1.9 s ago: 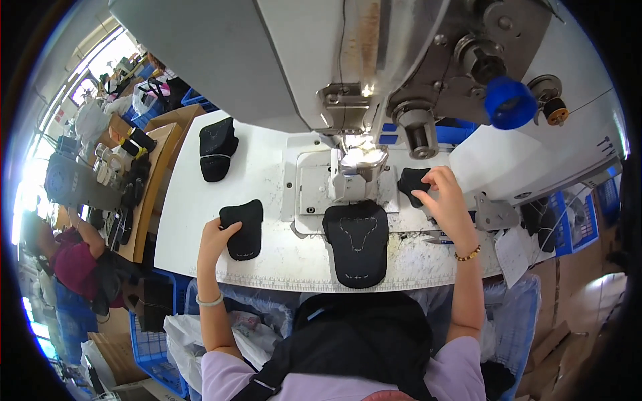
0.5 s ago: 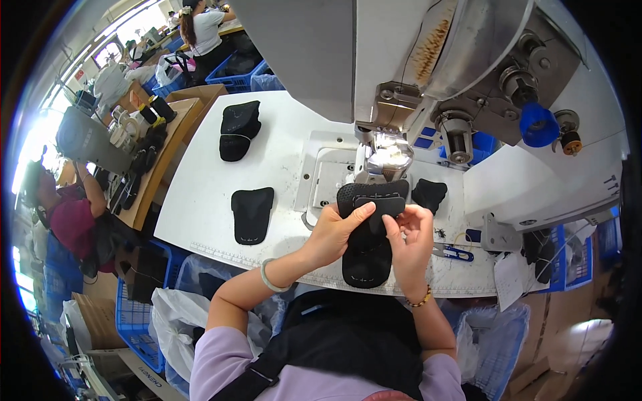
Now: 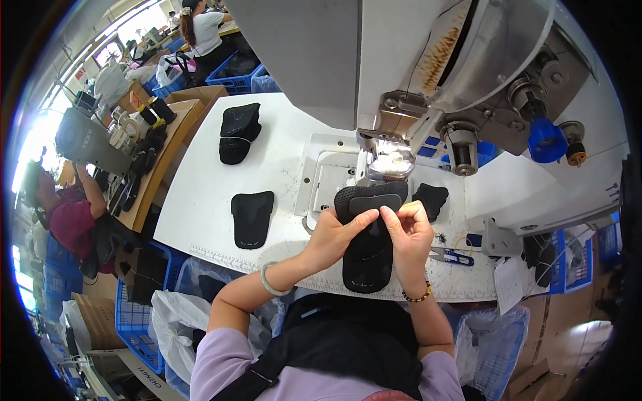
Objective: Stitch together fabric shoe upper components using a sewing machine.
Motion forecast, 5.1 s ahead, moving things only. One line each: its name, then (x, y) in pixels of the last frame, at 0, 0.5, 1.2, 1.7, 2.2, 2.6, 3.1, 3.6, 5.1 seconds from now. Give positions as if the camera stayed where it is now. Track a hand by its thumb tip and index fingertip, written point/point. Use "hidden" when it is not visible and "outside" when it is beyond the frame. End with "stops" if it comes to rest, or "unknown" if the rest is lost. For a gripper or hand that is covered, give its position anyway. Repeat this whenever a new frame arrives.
black mesh shoe tongue: (370, 223) (366, 217) (361, 184) (368, 187) (365, 190) (367, 184) (369, 176) (370, 175) (365, 176)
small black T-shaped patch: (375, 208) (370, 202) (365, 169) (367, 160) (364, 164) (363, 164) (364, 159) (361, 161) (358, 179)
left hand: (370, 210)/(377, 211) (364, 202)/(372, 198) (349, 154)/(358, 154) (357, 153)/(363, 150) (362, 156)/(368, 154) (359, 151)/(366, 147) (360, 146)/(368, 152) (356, 149)/(365, 159) (362, 168)/(362, 160)
right hand: (383, 211)/(393, 219) (391, 224)/(384, 222) (378, 199)/(371, 175) (379, 201)/(378, 170) (378, 203)/(379, 174) (399, 203)/(384, 180) (405, 198)/(391, 179) (419, 192)/(409, 176) (419, 168)/(424, 164)

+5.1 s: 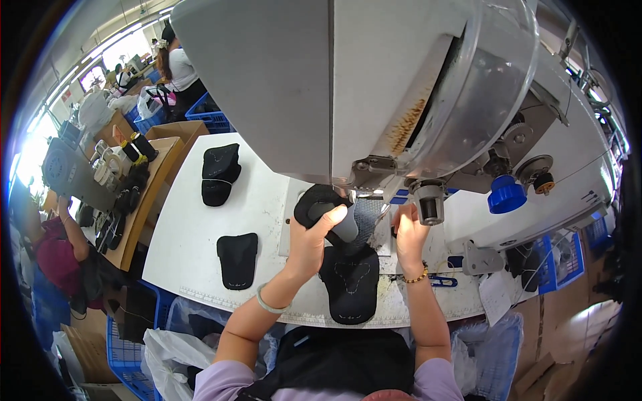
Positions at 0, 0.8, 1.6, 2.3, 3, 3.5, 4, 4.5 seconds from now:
black mesh shoe tongue: (344, 217) (343, 214) (350, 218) (349, 214) (349, 209) (355, 205) (336, 215) (344, 222)
small black T-shaped patch: (338, 221) (349, 221) (361, 216) (350, 211) (349, 209) (353, 206) (329, 217) (348, 227)
left hand: (341, 210)/(341, 202) (315, 232)/(329, 219) (345, 232)/(355, 221) (330, 215)/(341, 204) (330, 212)/(338, 201) (328, 217)/(343, 207) (328, 222)/(342, 200) (327, 234)/(345, 211)
right hand: (396, 201)/(401, 196) (374, 236)/(367, 225) (379, 234)/(378, 232) (363, 231)/(356, 219) (359, 230)/(352, 218) (363, 227)/(362, 216) (361, 224)/(363, 214) (352, 246)/(355, 241)

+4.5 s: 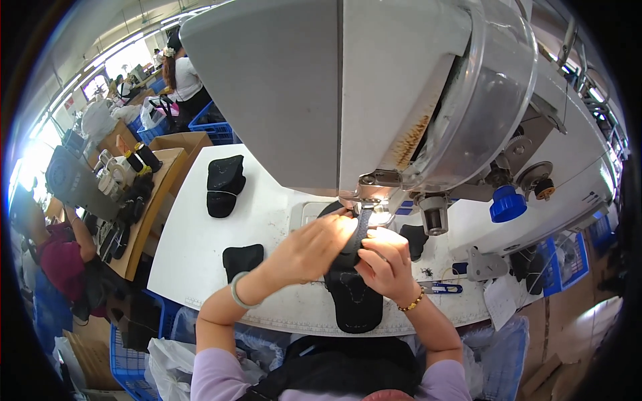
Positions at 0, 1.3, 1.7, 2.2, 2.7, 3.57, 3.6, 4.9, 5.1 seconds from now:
black mesh shoe tongue: (350, 233) (347, 214) (332, 213) (336, 225) (343, 232) (366, 242) (366, 242) (355, 232) (355, 230)
small black T-shaped patch: (354, 238) (351, 217) (351, 218) (350, 216) (354, 226) (346, 228) (346, 228) (343, 213) (341, 212)
left hand: (334, 245)/(351, 222) (322, 214)/(331, 197) (340, 191)/(343, 182) (340, 204)/(348, 195) (339, 213)/(346, 212) (357, 232)/(356, 223) (360, 233)/(357, 224) (333, 209)/(341, 204) (336, 208)/(342, 201)
right hand: (358, 256)/(361, 251) (367, 239)/(361, 225) (367, 232)/(365, 220) (365, 240)/(361, 230) (362, 245)/(348, 231) (387, 241)/(385, 231) (388, 239)/(386, 228) (425, 223)/(427, 210) (429, 215)/(437, 201)

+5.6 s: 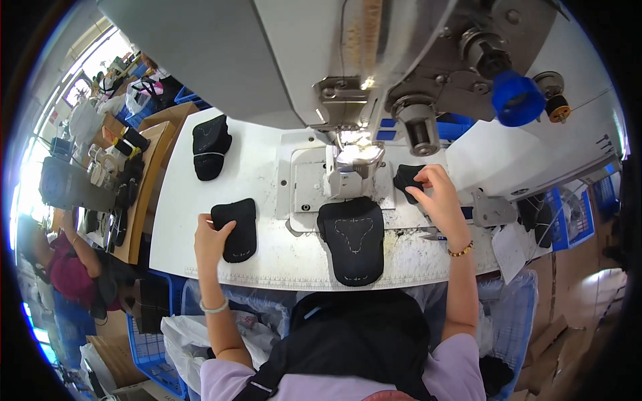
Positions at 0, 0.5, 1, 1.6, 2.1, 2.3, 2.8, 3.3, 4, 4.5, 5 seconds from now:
black mesh shoe tongue: (352, 241) (346, 249) (342, 248) (339, 232) (337, 227) (335, 227) (336, 223) (324, 187) (335, 171) (327, 172) (324, 167)
small black T-shaped patch: (408, 180) (396, 187) (348, 236) (351, 217) (344, 204) (339, 205) (338, 202) (326, 169) (333, 152) (329, 153) (323, 148)
left hand: (231, 221)/(221, 220) (353, 227)/(344, 203) (349, 223)/(343, 210) (351, 212)/(356, 207) (343, 207)/(351, 202) (340, 206)/(350, 205) (336, 200)/(346, 197) (316, 156)/(327, 156) (324, 148)/(331, 148) (333, 153)/(339, 149) (331, 147)/(335, 141)
right hand: (413, 189)/(420, 181) (416, 195)/(420, 194) (368, 241)/(373, 238) (363, 230)/(374, 223) (358, 209)/(370, 213) (354, 209)/(367, 214) (373, 219)/(368, 219) (358, 194)/(342, 169) (364, 189)/(352, 166) (369, 193)/(354, 174) (365, 194)/(346, 170)

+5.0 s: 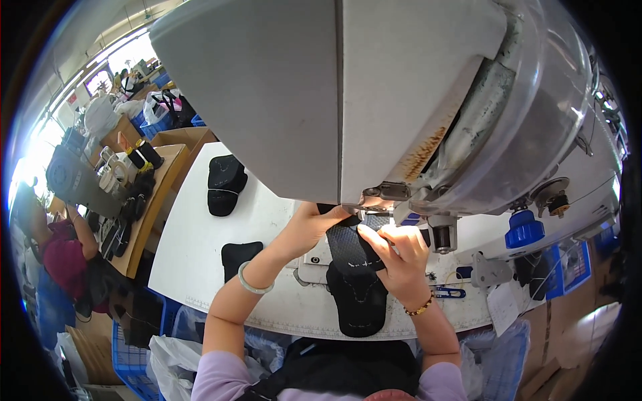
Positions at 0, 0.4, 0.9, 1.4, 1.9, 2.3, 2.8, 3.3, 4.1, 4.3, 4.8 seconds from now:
black mesh shoe tongue: (351, 241) (357, 233) (351, 230) (355, 228) (354, 231) (348, 229) (356, 236) (357, 230) (360, 235) (356, 237) (354, 225)
small black T-shaped patch: (348, 218) (350, 217) (346, 218) (343, 218) (336, 225) (345, 232) (360, 238) (366, 239) (370, 232) (361, 229) (355, 220)
left hand: (349, 208)/(352, 201) (345, 203)/(352, 198) (345, 208)/(352, 212) (344, 213)/(352, 213) (331, 211)/(339, 208) (347, 223)/(350, 214) (349, 227)/(354, 229) (343, 250)/(358, 233) (347, 245)/(363, 229) (342, 237)/(360, 224) (340, 219)/(348, 213)
right hand: (376, 255)/(362, 233) (385, 253)/(369, 238) (399, 246)/(384, 232) (404, 245)/(400, 226) (401, 217)/(402, 214) (404, 220)/(412, 215) (383, 249)/(391, 239) (385, 249)/(377, 240) (387, 245)/(379, 239) (383, 246)/(373, 238) (371, 242)/(368, 230)

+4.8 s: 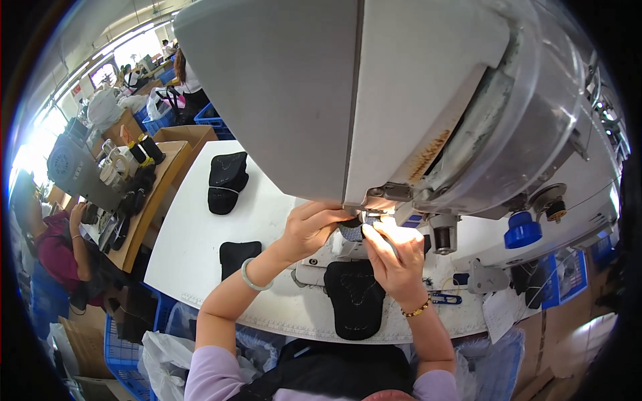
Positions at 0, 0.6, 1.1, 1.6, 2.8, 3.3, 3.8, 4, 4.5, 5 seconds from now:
black mesh shoe tongue: (352, 228) (360, 228) (359, 228) (338, 236) (355, 240) (338, 220) (333, 223) (329, 223) (338, 239) (345, 239)
small black T-shaped patch: (353, 223) (359, 226) (358, 229) (332, 235) (355, 237) (352, 227) (353, 227) (351, 225) (352, 230) (353, 233)
left hand: (338, 221)/(347, 215) (337, 229)/(350, 221) (338, 238)/(347, 226) (329, 238)/(347, 217) (336, 232)/(347, 216) (334, 198)/(334, 184) (341, 208)/(352, 200) (340, 209)/(351, 200) (339, 214)/(348, 211) (340, 220)/(347, 217)
right hand: (368, 245)/(366, 233) (362, 248)/(366, 238) (367, 244)/(365, 234) (373, 238)/(373, 227) (376, 248)/(368, 238) (370, 242)/(370, 231) (368, 246)/(366, 235) (369, 242)/(366, 230) (354, 251)/(345, 235) (372, 251)/(358, 241)

